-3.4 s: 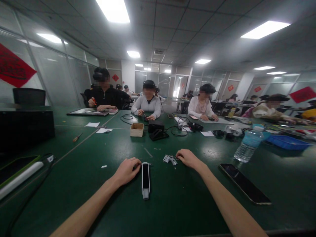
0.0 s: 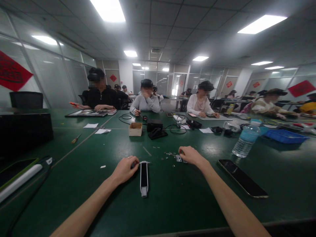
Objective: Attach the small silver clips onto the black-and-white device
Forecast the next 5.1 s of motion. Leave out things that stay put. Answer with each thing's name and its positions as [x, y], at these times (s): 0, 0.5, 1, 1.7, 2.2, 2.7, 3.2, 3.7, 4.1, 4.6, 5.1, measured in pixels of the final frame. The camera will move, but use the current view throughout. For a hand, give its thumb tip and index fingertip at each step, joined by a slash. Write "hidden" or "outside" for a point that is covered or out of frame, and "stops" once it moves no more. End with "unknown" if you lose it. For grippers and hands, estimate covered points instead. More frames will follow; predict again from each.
left hand: [139, 164]/[139, 165] [139, 164]/[139, 165] [139, 164]/[139, 165] [139, 164]/[140, 165] [139, 164]/[139, 165] [140, 164]/[142, 161] [146, 167]/[147, 168] [144, 167]/[145, 168] [136, 161]/[136, 163] [136, 164]/[136, 166] [136, 164]/[137, 166]
right hand: [181, 154]/[180, 154] [175, 155]/[178, 156] [182, 155]/[183, 155] [179, 157]/[179, 159] [178, 159]/[180, 162] [155, 164]/[155, 165] [149, 168]/[148, 170] [147, 168]/[148, 167] [151, 165]/[149, 161] [151, 165]/[149, 161] [151, 163]/[149, 164]

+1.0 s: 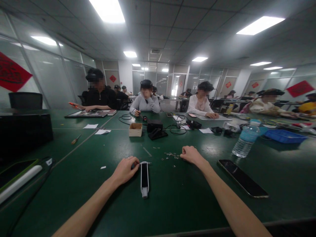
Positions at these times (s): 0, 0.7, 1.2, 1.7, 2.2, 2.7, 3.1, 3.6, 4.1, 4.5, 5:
left hand: [139, 164]/[140, 166] [139, 165]/[140, 166] [139, 165]/[140, 166] [140, 165]/[142, 162] [146, 168]/[148, 168] [145, 168]/[146, 168] [136, 162]/[136, 164] [136, 164]/[137, 167] [136, 164]/[137, 167] [137, 165]/[137, 167] [138, 165]/[140, 165]
right hand: [183, 155]/[183, 156] [179, 158]/[180, 160] [178, 159]/[180, 162] [155, 165]/[155, 165] [150, 168]/[149, 170] [148, 169]/[148, 167] [152, 165]/[150, 161] [151, 166]/[149, 162] [151, 164]/[150, 164] stops

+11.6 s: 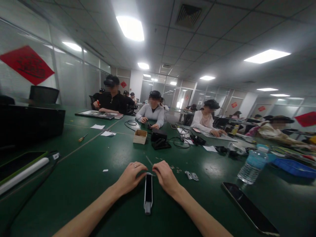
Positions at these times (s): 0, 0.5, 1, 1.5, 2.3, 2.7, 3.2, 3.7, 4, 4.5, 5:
right hand: [156, 169]/[153, 171] [151, 174]/[148, 174] [157, 176]/[155, 175] [156, 176]/[154, 176] [156, 176]/[153, 177] [155, 177]/[153, 177] [156, 177]/[153, 177] [155, 177]/[153, 177] [174, 163]/[173, 164] [180, 169]/[177, 170] [178, 171]/[177, 172]

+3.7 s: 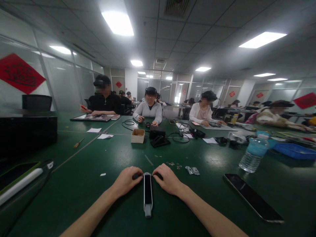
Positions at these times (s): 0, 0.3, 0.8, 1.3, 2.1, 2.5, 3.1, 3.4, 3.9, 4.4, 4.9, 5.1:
right hand: [155, 176]/[153, 176] [173, 160]/[172, 161] [180, 165]/[177, 166] [178, 167]/[178, 168] [176, 166]/[177, 168] [179, 165]/[178, 166] [177, 167]/[177, 168] [159, 171]/[158, 171] [157, 175]/[154, 174] [155, 176]/[153, 174] stops

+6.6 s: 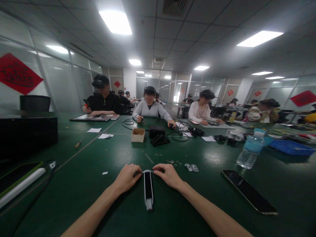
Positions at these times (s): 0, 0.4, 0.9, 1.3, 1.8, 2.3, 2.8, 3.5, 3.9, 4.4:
right hand: [154, 172]/[152, 170] [154, 171]/[151, 171] [154, 171]/[151, 172] [151, 173]/[150, 174] [152, 175]/[150, 173] [152, 174]/[151, 173] [152, 175]/[151, 173] [152, 174]/[152, 174] [153, 174]/[154, 174] [171, 159]/[170, 160]

